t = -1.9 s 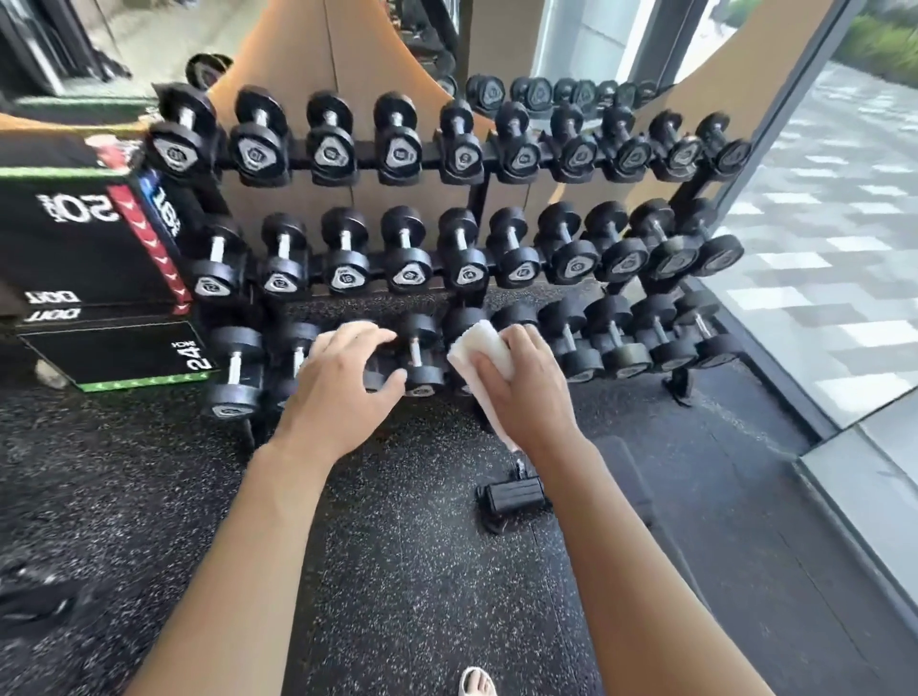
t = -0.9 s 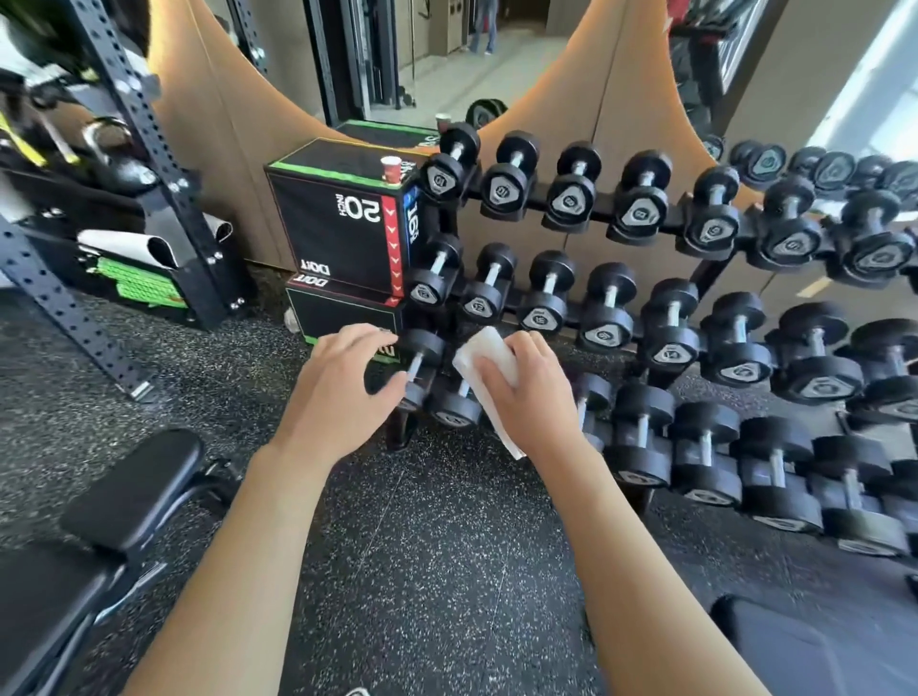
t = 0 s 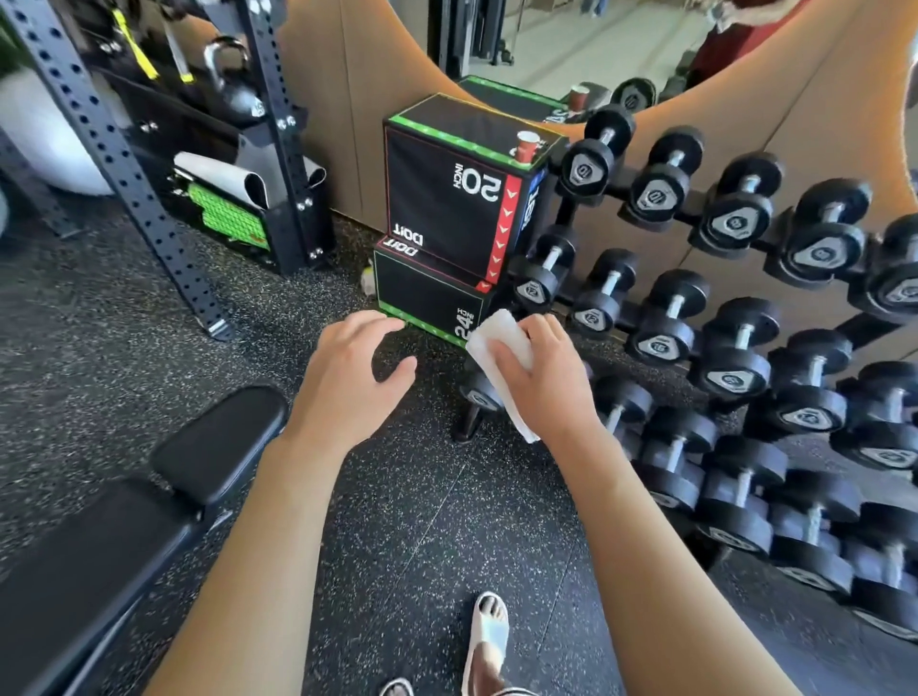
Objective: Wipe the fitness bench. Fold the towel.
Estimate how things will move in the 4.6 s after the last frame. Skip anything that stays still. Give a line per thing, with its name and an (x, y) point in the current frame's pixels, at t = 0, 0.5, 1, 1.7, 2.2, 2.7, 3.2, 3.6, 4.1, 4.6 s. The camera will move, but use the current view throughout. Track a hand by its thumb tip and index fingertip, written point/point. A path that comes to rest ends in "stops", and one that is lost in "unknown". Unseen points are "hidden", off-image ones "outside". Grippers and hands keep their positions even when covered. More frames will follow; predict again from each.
small white towel: (499, 356) (556, 268) (539, 212) (427, 147) (415, 125) (449, 102) (454, 94) (441, 77) (449, 83) (466, 104)
left hand: (411, 356)/(402, 323) (498, 257)/(491, 234) (481, 196)/(473, 178) (370, 127)/(368, 113) (364, 113)/(363, 101) (409, 82)/(405, 73) (419, 72)/(418, 64) (408, 56)/(411, 49) (422, 65)/(427, 64) (447, 85)/(450, 82)
right hand: (498, 342)/(516, 344) (557, 256)/(567, 260) (540, 201)/(550, 209) (426, 137)/(438, 143) (415, 117)/(426, 122) (448, 93)/(457, 98) (454, 87)/(462, 92) (441, 70)/(449, 76) (449, 79)/(455, 81) (463, 101)/(470, 105)

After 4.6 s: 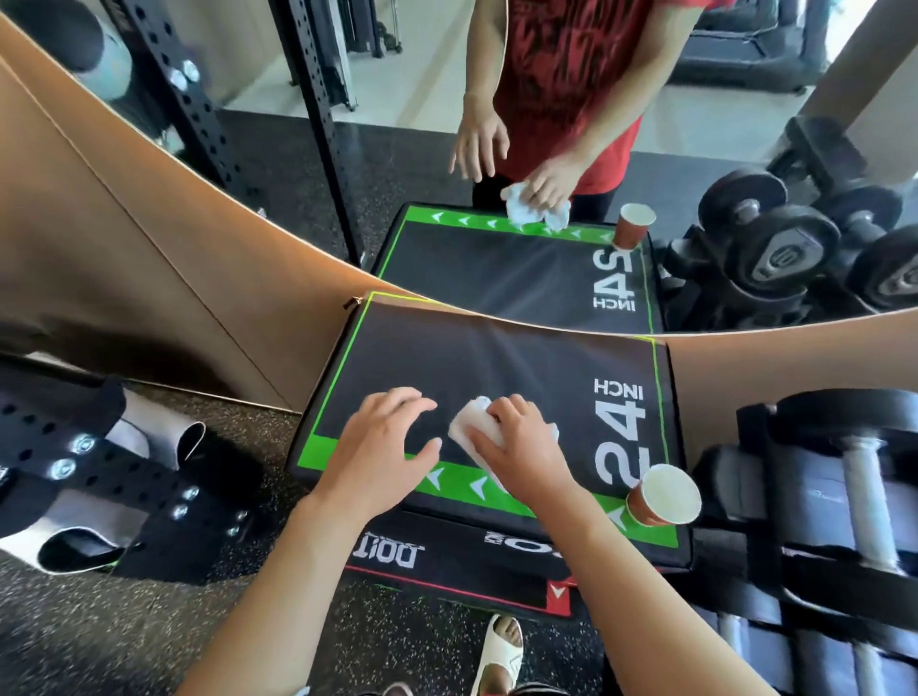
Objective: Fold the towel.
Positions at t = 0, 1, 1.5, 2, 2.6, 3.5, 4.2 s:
small white towel: (482, 431) (519, 470) (517, 452) (469, 436) (472, 437) stops
left hand: (434, 440)/(433, 406) (503, 477)/(521, 459) (526, 473)/(520, 449) (464, 440)/(465, 433) (463, 413)/(468, 418) (412, 428)/(414, 402) (450, 462)/(456, 417)
right hand: (475, 430)/(491, 423) (553, 485)/(556, 471) (532, 460)/(538, 445) (490, 429)/(476, 422) (491, 437)/(499, 441) (529, 457)/(555, 430) (556, 470)/(565, 448)

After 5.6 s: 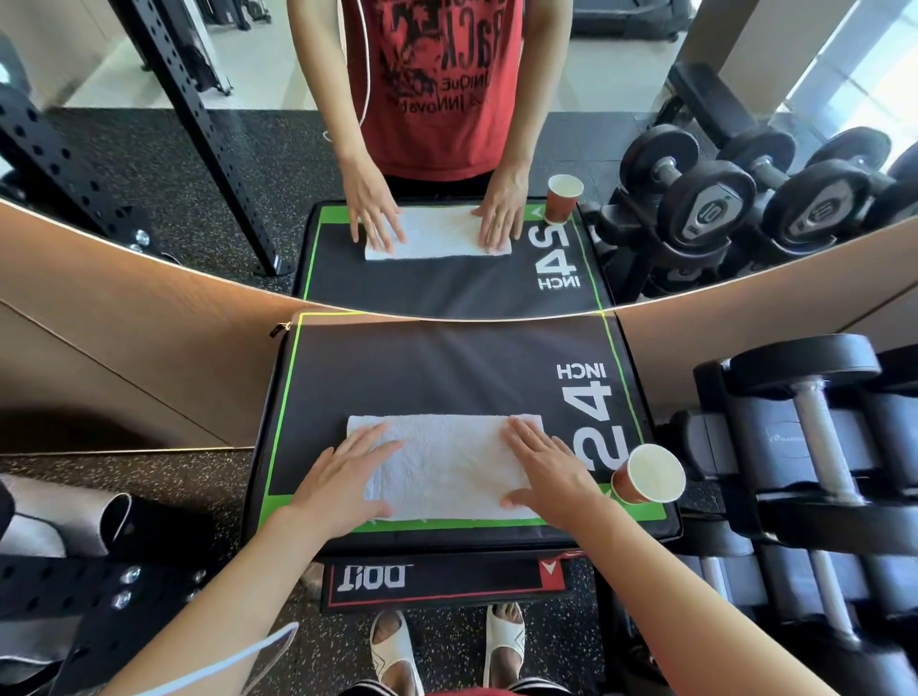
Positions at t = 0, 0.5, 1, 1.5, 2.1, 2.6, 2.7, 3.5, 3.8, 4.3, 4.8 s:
small white towel: (445, 466) (426, 455) (412, 453) (458, 474) (484, 477) (483, 478) (482, 479) (472, 430) (459, 367) (460, 457) (459, 458)
left hand: (391, 505)/(399, 433) (372, 497)/(373, 446) (362, 517)/(369, 490) (413, 473)/(422, 453) (458, 494)/(457, 460) (457, 494)/(451, 469) (456, 495)/(452, 474) (438, 405)/(431, 406) (418, 386)/(419, 381) (429, 484)/(434, 467) (433, 506)/(433, 490)
right hand: (502, 492)/(506, 418) (469, 470)/(454, 423) (396, 465)/(403, 431) (461, 497)/(444, 445) (502, 489)/(501, 460) (507, 489)/(505, 470) (507, 491)/(505, 476) (506, 404)/(507, 406) (515, 396)/(503, 383) (497, 459)/(496, 447) (506, 473)/(505, 453)

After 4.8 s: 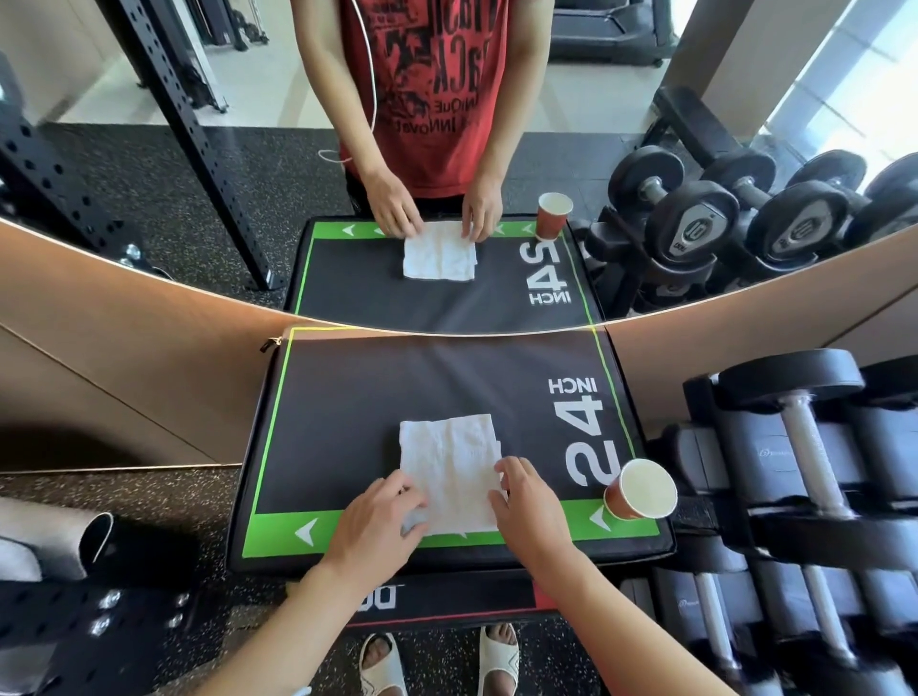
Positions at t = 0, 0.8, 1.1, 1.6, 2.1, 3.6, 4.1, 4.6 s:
small white towel: (450, 474) (457, 499) (452, 481) (461, 487) (460, 491) (364, 426) (322, 390) (319, 381)
left hand: (424, 524)/(424, 507) (413, 534)/(426, 520) (415, 515)/(433, 503) (424, 522)/(438, 512) (426, 540)/(438, 514) (359, 473)/(367, 436) (313, 428)/(323, 395) (308, 421)/(318, 389)
right hand: (498, 489)/(497, 469) (504, 524)/(509, 502) (503, 483)/(503, 485) (514, 504)/(511, 497) (514, 513)/(509, 499) (378, 461)/(378, 420) (335, 423)/(337, 385) (333, 416)/(334, 380)

